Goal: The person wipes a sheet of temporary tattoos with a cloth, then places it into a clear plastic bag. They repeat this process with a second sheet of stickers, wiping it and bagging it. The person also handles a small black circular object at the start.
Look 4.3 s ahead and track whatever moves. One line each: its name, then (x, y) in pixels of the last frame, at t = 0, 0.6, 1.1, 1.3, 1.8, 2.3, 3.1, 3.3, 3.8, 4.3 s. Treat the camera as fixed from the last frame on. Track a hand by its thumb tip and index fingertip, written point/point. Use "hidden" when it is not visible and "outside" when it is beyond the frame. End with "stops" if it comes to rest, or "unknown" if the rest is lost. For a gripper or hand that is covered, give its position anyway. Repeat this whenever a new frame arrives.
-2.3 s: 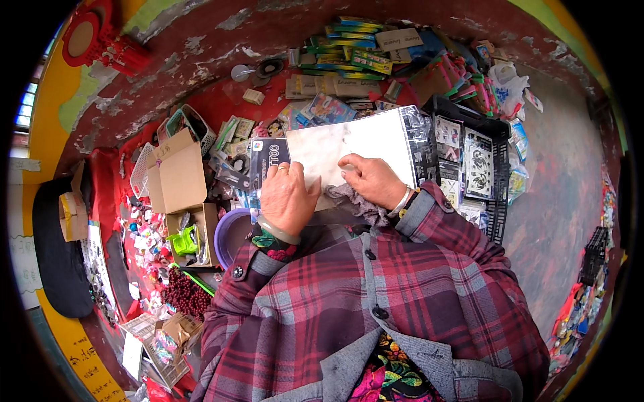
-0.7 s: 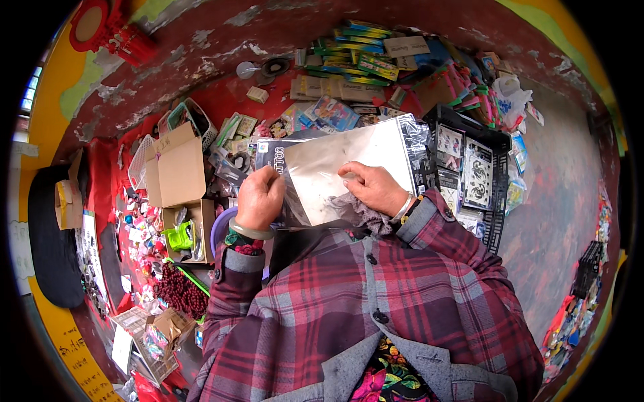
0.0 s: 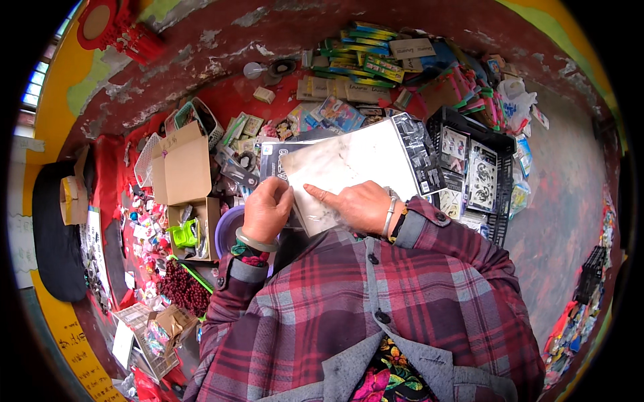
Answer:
white-backed temporary tattoo sheet: (348, 171) (349, 170) (347, 171) (347, 173) (347, 174) (343, 169) (356, 175) (358, 175) (360, 182) (359, 184)
grey wiping cloth: (360, 233) (389, 197) (390, 194) (389, 194) (391, 195) (392, 181) (439, 178) (443, 181) (451, 191) (450, 197)
clear plastic bag with black header: (362, 169) (363, 168) (361, 168) (360, 169) (361, 171) (356, 163) (365, 172) (366, 174) (368, 180) (370, 182)
left hand: (290, 190)/(284, 190) (305, 171)/(288, 175) (276, 178)/(276, 188) (276, 183)/(272, 185) (283, 194)/(283, 186) (290, 185)/(289, 181) (295, 184)/(296, 179) (294, 183)/(295, 176) (293, 181)/(299, 178) (297, 184)/(301, 184)
right hand: (347, 207)/(308, 184) (345, 209)/(312, 186) (349, 208)/(312, 186) (349, 208)/(311, 187) (349, 209)/(311, 187) (389, 166)/(394, 156) (433, 150)/(437, 152) (437, 152)/(441, 155) (446, 160)/(446, 163) (447, 167)/(444, 174)

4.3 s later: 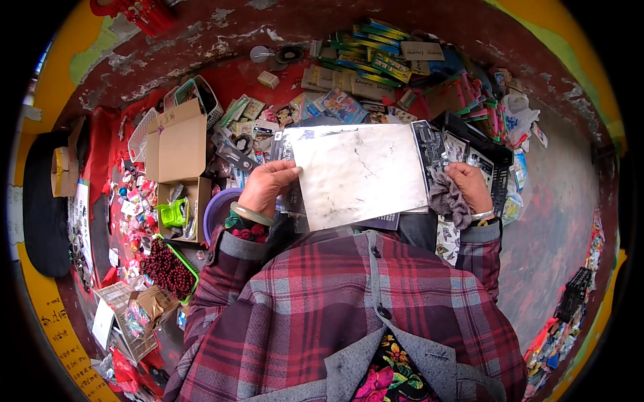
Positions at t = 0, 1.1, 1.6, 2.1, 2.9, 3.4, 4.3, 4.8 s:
white-backed temporary tattoo sheet: (360, 175) (204, 146) (296, 116) (362, 169) (374, 166) (353, 173) (363, 165) (364, 167)
grey wiping cloth: (448, 198) (455, 204) (455, 211) (492, 183) (326, 158) (379, 148) (314, 185) (443, 157)
clear plastic bag with black header: (372, 174) (381, 176) (381, 180) (440, 184) stops
left hand: (298, 169)/(300, 169) (138, 169)/(137, 161) (210, 169)/(206, 159) (300, 194)/(309, 191) (309, 180)/(317, 165) (307, 181)/(313, 162) (301, 177)/(306, 159) (304, 176)/(310, 158)
right hand: (447, 169)/(443, 175) (456, 176)/(454, 181) (460, 179)/(452, 178) (517, 158)/(501, 153) (339, 187)/(326, 157) (384, 158)/(378, 135) (334, 213)/(311, 198) (445, 170)/(444, 151)

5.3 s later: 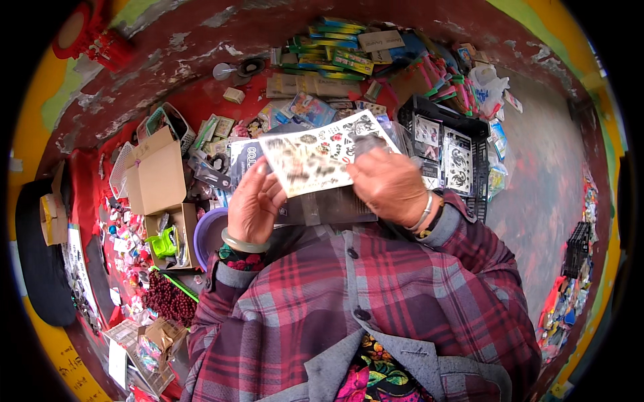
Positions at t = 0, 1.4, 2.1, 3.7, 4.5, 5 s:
white-backed temporary tattoo sheet: (327, 153) (350, 172) (347, 174) (349, 165) (352, 166) (342, 176)
grey wiping cloth: (368, 147) (354, 180) (349, 144) (309, 179) (285, 180) (342, 111)
left hand: (260, 170)/(270, 156) (324, 192)/(332, 175) (322, 193)/(329, 176) (314, 192)/(323, 168) (322, 203)/(329, 186) (326, 194)/(334, 164)
right hand: (360, 181)/(356, 167) (369, 192)/(357, 179) (355, 152)/(350, 141) (330, 204)/(311, 185) (303, 186)/(280, 172) (354, 124)/(339, 102)

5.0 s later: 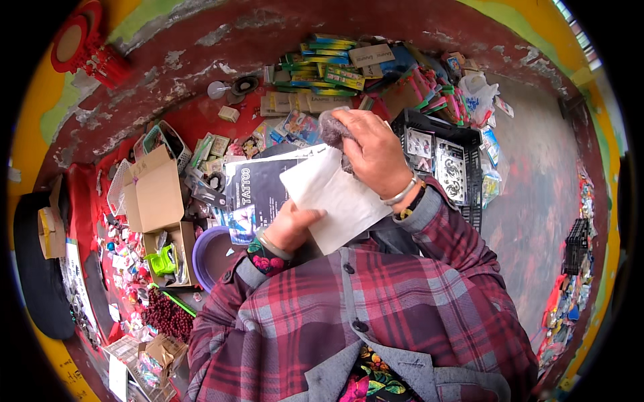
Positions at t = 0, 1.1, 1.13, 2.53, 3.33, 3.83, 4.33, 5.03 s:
white-backed temporary tattoo sheet: (337, 193) (349, 188) (349, 188) (354, 185) (337, 157) (295, 172) (301, 195) (316, 197)
grey wiping cloth: (336, 131) (361, 158) (351, 167) (423, 182) (375, 193) (396, 180) (421, 165) (520, 114)
clear plastic bag with black header: hidden hidden hidden (377, 226) (356, 209) (353, 190) (391, 134) (456, 61)
left hand: (322, 212)/(329, 182) (315, 200)/(320, 175) (316, 200)/(320, 176) (312, 198)/(313, 174) (288, 190)/(289, 168) (238, 209)/(238, 179) (248, 207)/(249, 182) (264, 176)/(258, 164)
right hand: (348, 143)/(333, 122) (380, 175)/(369, 161) (363, 184)/(352, 172) (432, 188)/(426, 185) (387, 181)/(372, 162) (386, 183)/(370, 167) (421, 138)/(420, 132) (535, 63)/(522, 59)

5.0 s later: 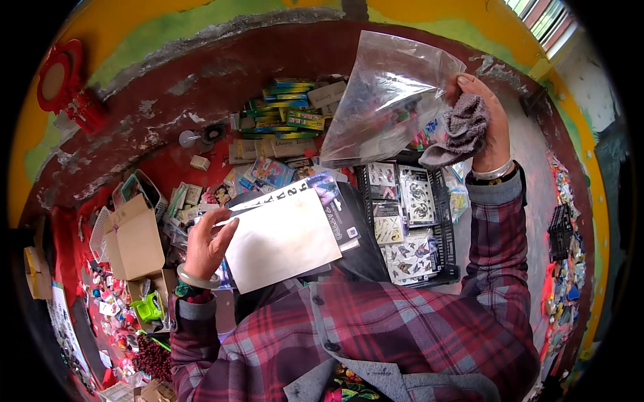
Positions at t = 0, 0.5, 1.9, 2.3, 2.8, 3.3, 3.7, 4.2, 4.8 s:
grey wiping cloth: (460, 131) (435, 154) (322, 187) (316, 176) (330, 183) (385, 179) (356, 212) (436, 205) (317, 234)
clear plastic bag with black header: (387, 98) (325, 132) (307, 227) (308, 228) (307, 228) (314, 229) (310, 229) (379, 208) (328, 216)
left hand: (233, 223)/(227, 212) (267, 214)/(280, 182) (270, 242)/(279, 227) (273, 240)/(282, 224) (268, 243)/(276, 227) (267, 244)/(275, 226) (269, 242)/(277, 222) (318, 229)/(344, 216) (281, 258)/(301, 248)
right hand: (469, 78)/(456, 77) (452, 120)/(437, 115) (330, 200)/(322, 193) (335, 191)/(317, 173) (342, 196)/(330, 180) (403, 184)/(390, 167) (365, 225)/(354, 212) (453, 203)/(454, 183) (335, 240)/(319, 230)

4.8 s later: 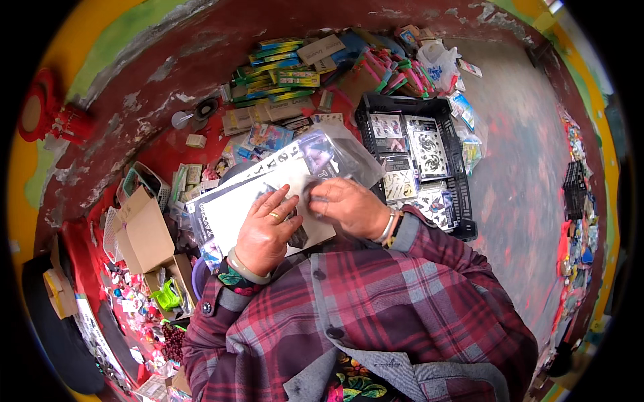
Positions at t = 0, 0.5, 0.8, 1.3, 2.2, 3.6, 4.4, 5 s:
grey wiping cloth: (316, 200) (329, 130) (286, 185) (343, 138) (392, 160) (406, 173) (431, 206) hidden
clear plastic bag with black header: (327, 179) (306, 190) (319, 184) (315, 190) (320, 189) (295, 159) (318, 185) (318, 214)
left hand: (279, 231)/(299, 218) (282, 229)/(295, 211) (285, 233)/(295, 218) (281, 235)/(289, 219) (280, 234)/(285, 216) (214, 201)/(215, 187) (191, 215)/(197, 208) (243, 189)/(260, 165)
right hand: (336, 204)/(317, 196) (349, 150)/(331, 134) (300, 200)/(287, 189) (355, 138)/(340, 127) (405, 155)/(392, 148) (382, 147)/(376, 153) (406, 180)/(384, 184) (386, 198)/(370, 196)

